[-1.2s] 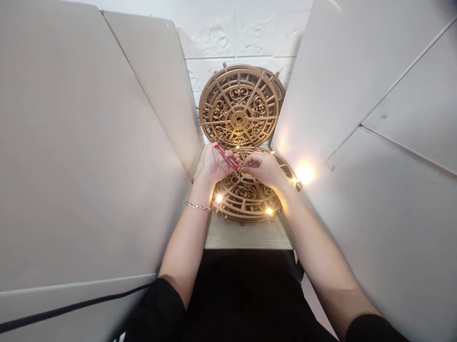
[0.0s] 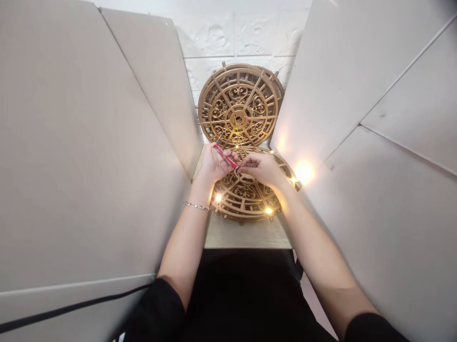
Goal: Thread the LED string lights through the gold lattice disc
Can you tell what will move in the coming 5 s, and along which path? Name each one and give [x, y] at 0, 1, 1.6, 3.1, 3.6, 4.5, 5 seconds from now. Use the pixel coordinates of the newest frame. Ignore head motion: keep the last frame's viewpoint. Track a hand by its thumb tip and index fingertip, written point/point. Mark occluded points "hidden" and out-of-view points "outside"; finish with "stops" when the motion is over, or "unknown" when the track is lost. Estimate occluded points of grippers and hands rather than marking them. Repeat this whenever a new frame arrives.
red batteries: [226, 157] [209, 151] [214, 155] [194, 162] [167, 151] [157, 84] hidden
gold lattice disc: [248, 181] [248, 181] [246, 179] [250, 214] [259, 163] [241, 78] outside
left hand: [217, 143]/[223, 152] [212, 135]/[214, 147] [218, 161]/[210, 161] [214, 168]/[205, 178] [183, 141]/[197, 147] [174, 78]/[181, 85] unknown
right hand: [239, 171]/[241, 169] [283, 133]/[262, 151] [254, 168]/[258, 170] [260, 195]/[274, 203] [270, 148]/[284, 154] [247, 70]/[259, 80] [285, 6]/[276, 57]

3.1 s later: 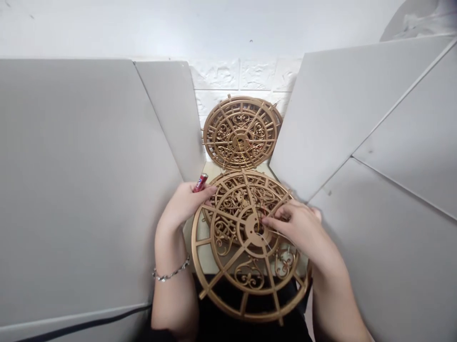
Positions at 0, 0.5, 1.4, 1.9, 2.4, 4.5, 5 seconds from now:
red batteries: [200, 183] [176, 173] [175, 118] hidden hidden hidden [220, 155]
gold lattice disc: [253, 237] [263, 189] [245, 109] [267, 58] [244, 117] [237, 134] [238, 136]
left hand: [219, 189]/[210, 199] [192, 164]/[204, 169] [190, 114]/[195, 118] unknown
right hand: [263, 217]/[276, 226] [273, 175]/[285, 179] [251, 103]/[261, 110] [284, 62]/[277, 95] [247, 119]/[259, 125] [238, 137]/[248, 136] [253, 133]/[250, 132]

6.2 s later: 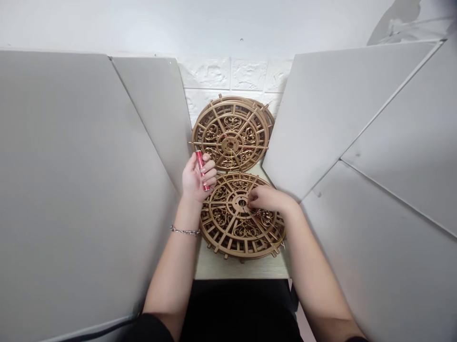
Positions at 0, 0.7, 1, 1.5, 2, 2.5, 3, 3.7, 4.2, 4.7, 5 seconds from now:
red batteries: [203, 171] [229, 183] [228, 183] [221, 174] [229, 178] [215, 176] [189, 161] [233, 197] [224, 184] [206, 181] [213, 180]
thin LED light wire: [250, 207] [245, 199] [238, 199] [242, 184] [244, 157] [231, 155] [229, 176] [240, 198] [237, 195] [233, 177] [242, 171]
left hand: [198, 153]/[204, 161] [239, 193]/[230, 198] [236, 192]/[231, 199] [228, 182]/[233, 181] [245, 184]/[245, 187] [232, 165]/[232, 168] [199, 154]/[199, 150] [240, 209]/[225, 205] [230, 191]/[223, 198] [209, 154]/[220, 170] [230, 168]/[230, 173]
right hand: [252, 206]/[250, 208] [250, 198]/[244, 196] [241, 207]/[236, 204] [238, 190]/[235, 194] [243, 145]/[245, 148] [267, 152]/[261, 151] [256, 188]/[251, 189] [247, 199]/[242, 202] [242, 202]/[238, 197] [239, 181]/[239, 182] [248, 166]/[248, 168]

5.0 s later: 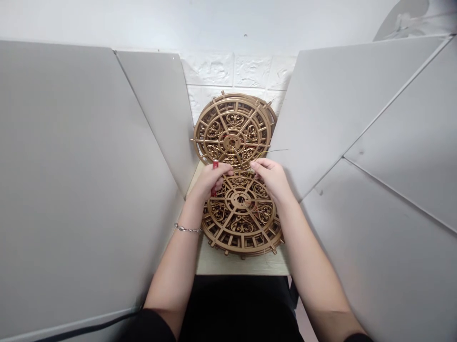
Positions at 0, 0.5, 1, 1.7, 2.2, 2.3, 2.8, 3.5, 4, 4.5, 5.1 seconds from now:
red batteries: [215, 178] [232, 174] [227, 170] [216, 167] [200, 171] [201, 172] [214, 178] [226, 184] stops
left hand: [233, 166]/[232, 171] [245, 174]/[242, 178] [242, 170]/[238, 176] [228, 164]/[224, 171] [202, 150]/[195, 146] [204, 150]/[187, 144] [210, 149]/[224, 164] [226, 154]/[231, 182] [229, 157]/[231, 183] [238, 165]/[232, 184] [240, 169]/[232, 185]
right hand: [250, 164]/[250, 166] [247, 161]/[245, 162] [241, 167]/[239, 168] [252, 164]/[250, 166] [273, 153]/[271, 155] [273, 153]/[271, 154] [272, 153]/[270, 152] [242, 167]/[240, 168] stops

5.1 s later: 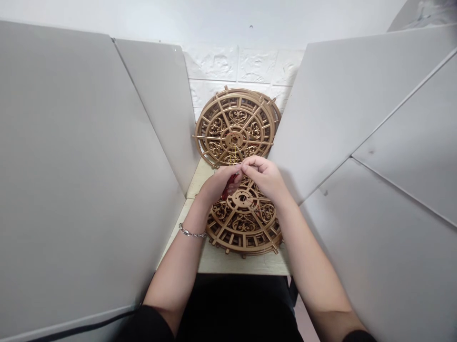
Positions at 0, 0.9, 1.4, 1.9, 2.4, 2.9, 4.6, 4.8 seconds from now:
red batteries: [228, 185] [209, 175] [212, 176] [212, 176] [214, 176] [216, 177] [219, 175] [220, 175]
thin LED light wire: [240, 165] [232, 177] [232, 178] [236, 174] [230, 174] [231, 176] [233, 168] [234, 168]
left hand: [242, 167]/[234, 183] [204, 161]/[199, 170] [206, 160]/[201, 168] [206, 161]/[202, 169] [207, 161]/[203, 169] [210, 161]/[206, 169] [214, 164]/[212, 170] [215, 163]/[213, 169]
right hand: [242, 167]/[242, 169] [254, 207]/[242, 206] [241, 201]/[240, 201] [263, 164]/[255, 168] [225, 189]/[225, 187] [225, 191]/[229, 189] unknown

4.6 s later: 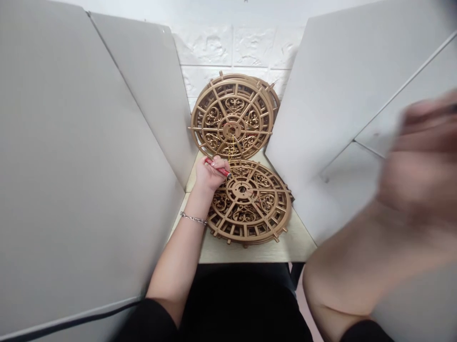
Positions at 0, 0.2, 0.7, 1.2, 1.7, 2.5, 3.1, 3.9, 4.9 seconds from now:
thin LED light wire: [231, 160] [232, 159] [234, 158] [232, 158] [234, 164] [234, 168] [234, 169] [235, 169] [235, 160]
left hand: [212, 155]/[209, 162] [213, 155]/[211, 161] [215, 155]/[213, 160] [217, 151]/[212, 162] [219, 152]/[214, 163] [214, 154]/[212, 161] [217, 154]/[217, 162] [218, 152]/[220, 161] [216, 151]/[216, 159]

